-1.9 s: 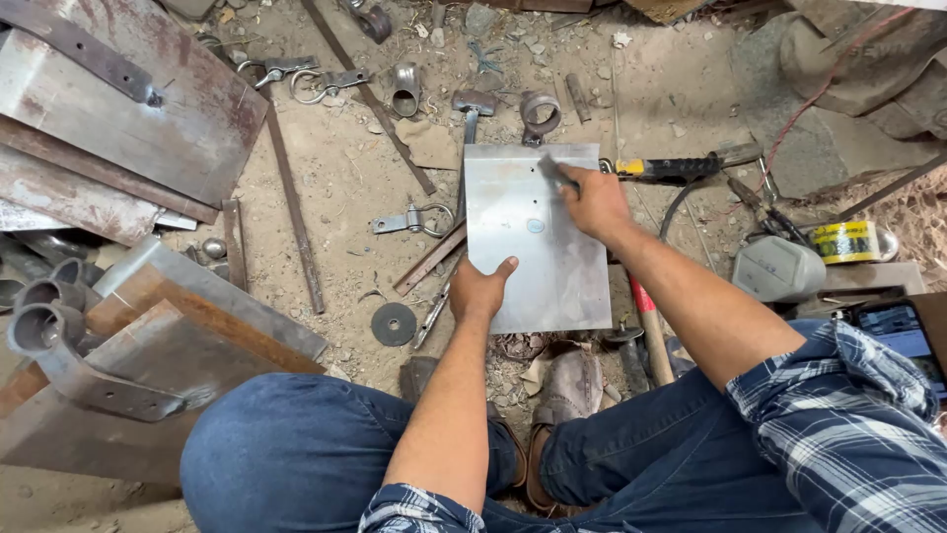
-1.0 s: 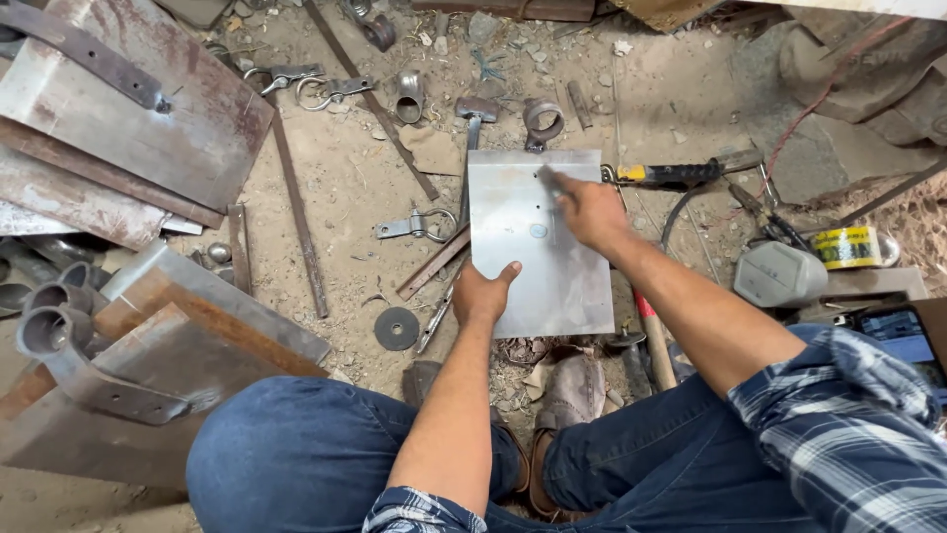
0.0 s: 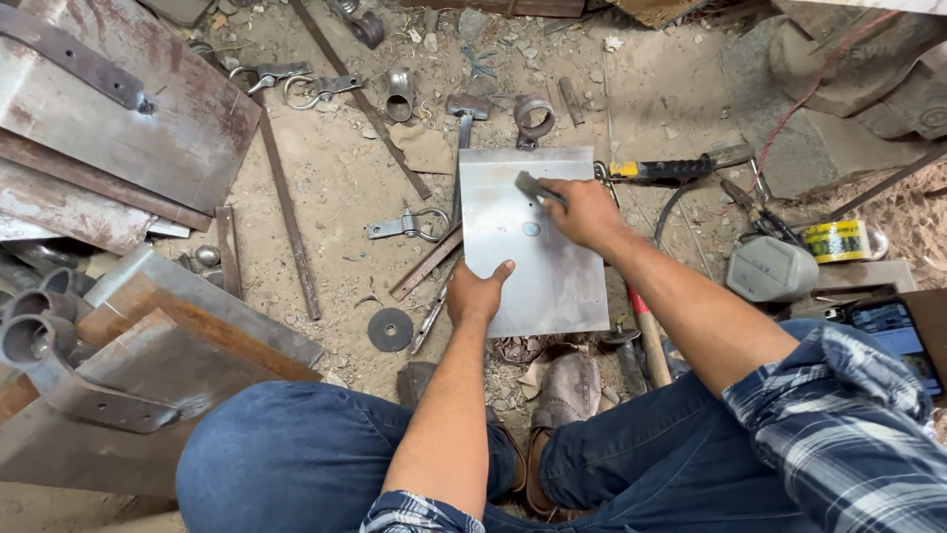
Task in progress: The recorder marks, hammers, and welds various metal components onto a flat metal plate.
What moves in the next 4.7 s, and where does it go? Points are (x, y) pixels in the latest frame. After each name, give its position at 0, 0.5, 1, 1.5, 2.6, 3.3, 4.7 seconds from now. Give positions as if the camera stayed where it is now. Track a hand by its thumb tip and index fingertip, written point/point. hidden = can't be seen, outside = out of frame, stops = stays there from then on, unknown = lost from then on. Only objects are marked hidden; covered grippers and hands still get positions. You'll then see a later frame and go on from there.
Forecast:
flat metal chisel: (537, 188) (553, 175) (551, 177) (551, 180) stops
right hand: (548, 203)/(540, 181) (558, 189)/(560, 169) (558, 187)/(561, 185) (559, 194)/(563, 184) (558, 199)/(547, 180) (557, 194)/(547, 174) (554, 196)/(557, 180)

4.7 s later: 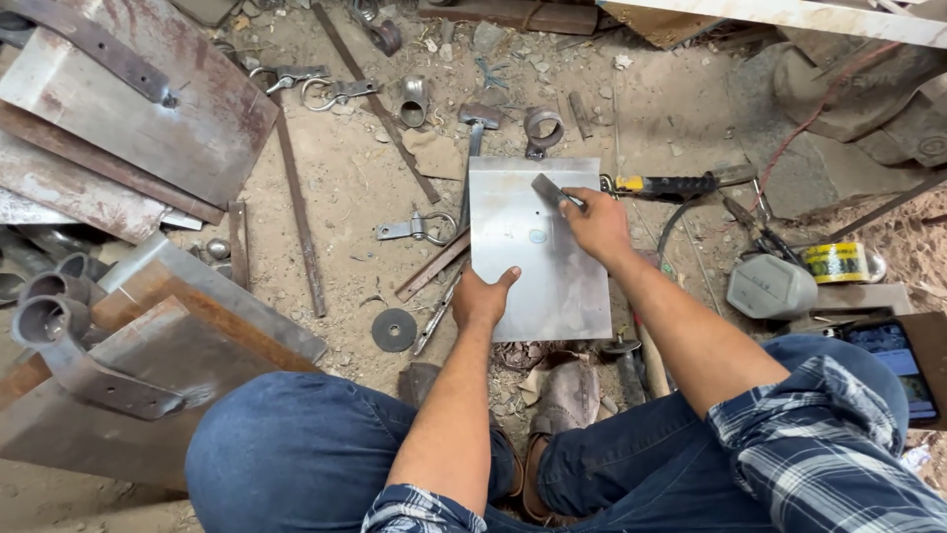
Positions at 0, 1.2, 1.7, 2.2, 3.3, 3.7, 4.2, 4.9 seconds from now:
flat metal chisel: (555, 194) (535, 203) (554, 197) (561, 188) (551, 171) (550, 174) (554, 189) (550, 188)
right hand: (563, 206)/(566, 190) (581, 229)/(549, 197) (566, 216)/(564, 190) (567, 202)/(566, 185) (564, 194)/(559, 176) (561, 194)/(557, 175) (559, 204)/(558, 187) (560, 209)/(553, 190)

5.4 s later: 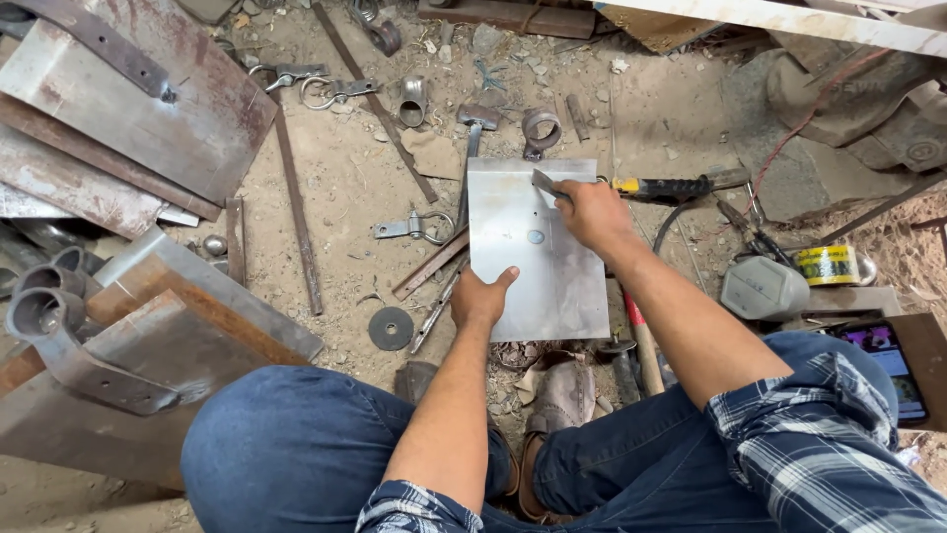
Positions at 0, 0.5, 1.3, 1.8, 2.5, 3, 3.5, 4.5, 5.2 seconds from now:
flat metal chisel: (549, 185) (546, 186) (548, 179) (566, 173) (551, 212) (544, 225) (559, 214) (545, 218) (544, 213)
right hand: (559, 204)/(554, 185) (554, 207)/(551, 191) (568, 192)/(553, 179) (577, 187)/(581, 174) (563, 228)/(556, 209) (581, 237)/(550, 235) (570, 225)/(569, 209) (574, 230)/(558, 219) (569, 229)/(544, 214)

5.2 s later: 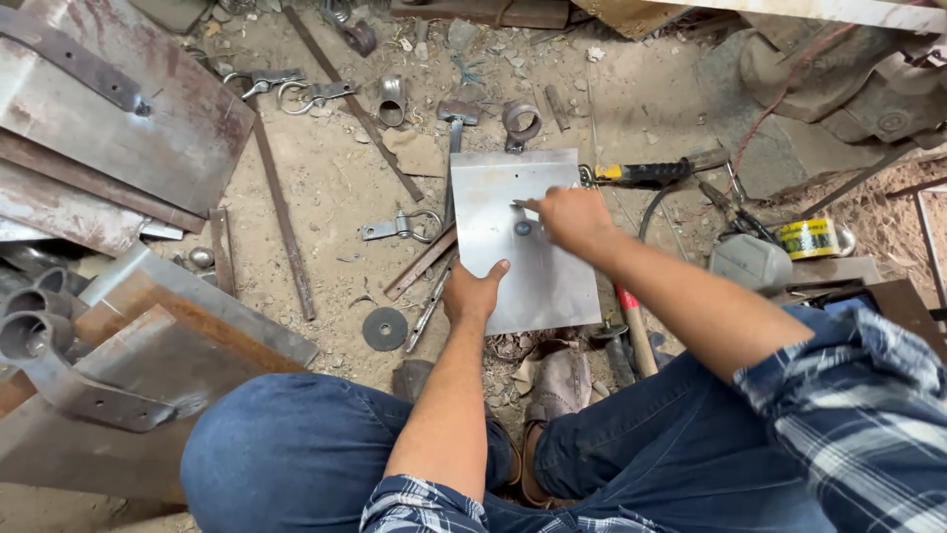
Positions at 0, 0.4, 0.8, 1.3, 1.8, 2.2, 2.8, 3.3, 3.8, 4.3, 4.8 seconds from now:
flat metal chisel: (525, 204) (524, 234) (520, 235) (538, 198) (515, 217) (521, 195) (599, 255) (618, 360) stops
left hand: (507, 267)/(474, 267) (508, 266)/(477, 267) (508, 265)/(475, 262) (509, 269)/(476, 267) (507, 268)/(480, 264) (508, 267)/(481, 267) (503, 266)/(480, 268) (499, 267)/(479, 268) (498, 267)/(480, 266) (491, 268)/(472, 257) (487, 266)/(478, 273)
right hand: (552, 218)/(526, 205) (537, 265)/(531, 239) (528, 266)/(524, 245) (542, 230)/(542, 210) (525, 253)/(519, 220) (537, 229)/(524, 202) (595, 294)/(606, 278) (615, 331)/(615, 330) (604, 290)/(601, 275) (583, 277)/(594, 279) (591, 294)/(595, 275)

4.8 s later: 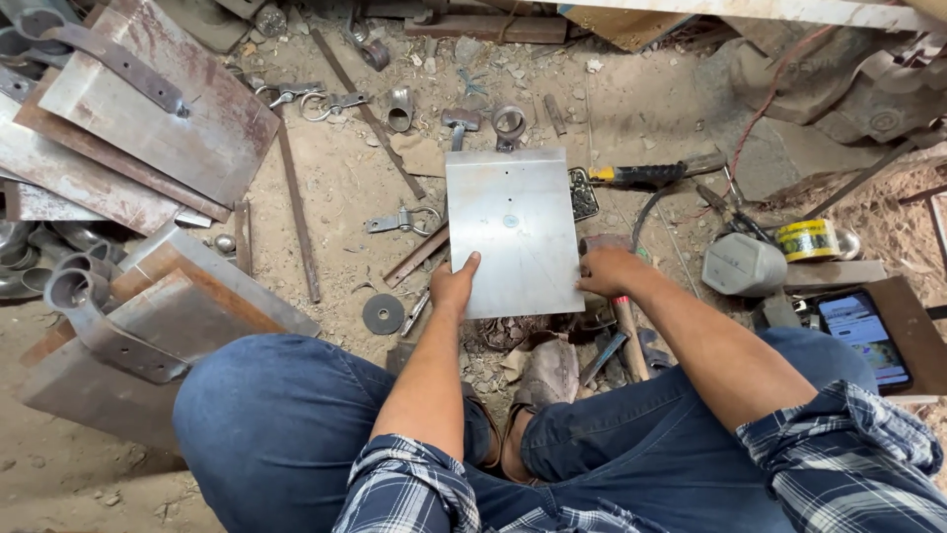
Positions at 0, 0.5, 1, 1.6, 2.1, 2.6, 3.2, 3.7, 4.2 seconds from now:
steel plate with welded ring bracket: (512, 232) (517, 231) (514, 234) (516, 230) (519, 233) (518, 180) (444, 173) (447, 177) (428, 207)
left hand: (476, 258)/(470, 266) (483, 264)/(474, 264) (478, 252)/(466, 266) (473, 250)/(464, 260) (478, 247)/(465, 260) (492, 223)/(504, 239) (444, 263)/(460, 277) (446, 225)/(466, 233) (437, 266)/(490, 262)
right hand: (577, 289)/(584, 272) (575, 284)/(587, 274) (556, 252)/(579, 241) (561, 266)/(574, 262) (562, 262)/(577, 245) (529, 181)/(547, 166) (581, 195)/(586, 185) (562, 205)/(570, 195) (563, 208)/(564, 200)

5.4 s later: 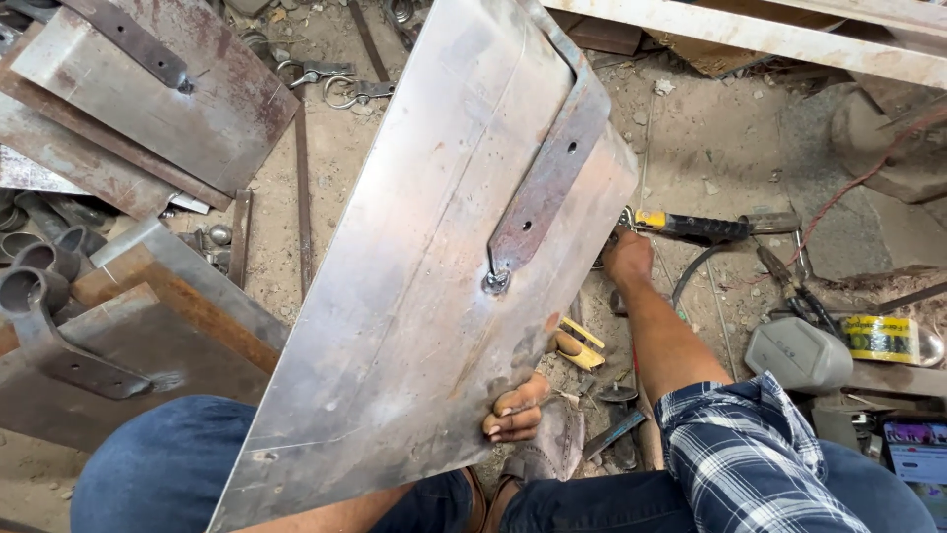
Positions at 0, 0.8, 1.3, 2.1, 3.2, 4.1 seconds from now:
steel plate with welded ring bracket: (451, 266) (503, 248) (534, 252) (609, 295) (639, 296) (589, 304)
small metal rivet: hidden (596, 220) (595, 218) (599, 223) (629, 244) hidden
left hand: (470, 312)/(504, 335) (524, 322)/(559, 332) (537, 314)/(562, 312) (542, 296)/(537, 274) (557, 308)/(509, 277) (542, 323)/(550, 261)
right hand: (608, 245)/(612, 230) (608, 231)/(617, 215) (603, 225)/(606, 217) (656, 239)/(638, 232) (669, 267)/(658, 247) (605, 292)/(602, 286)

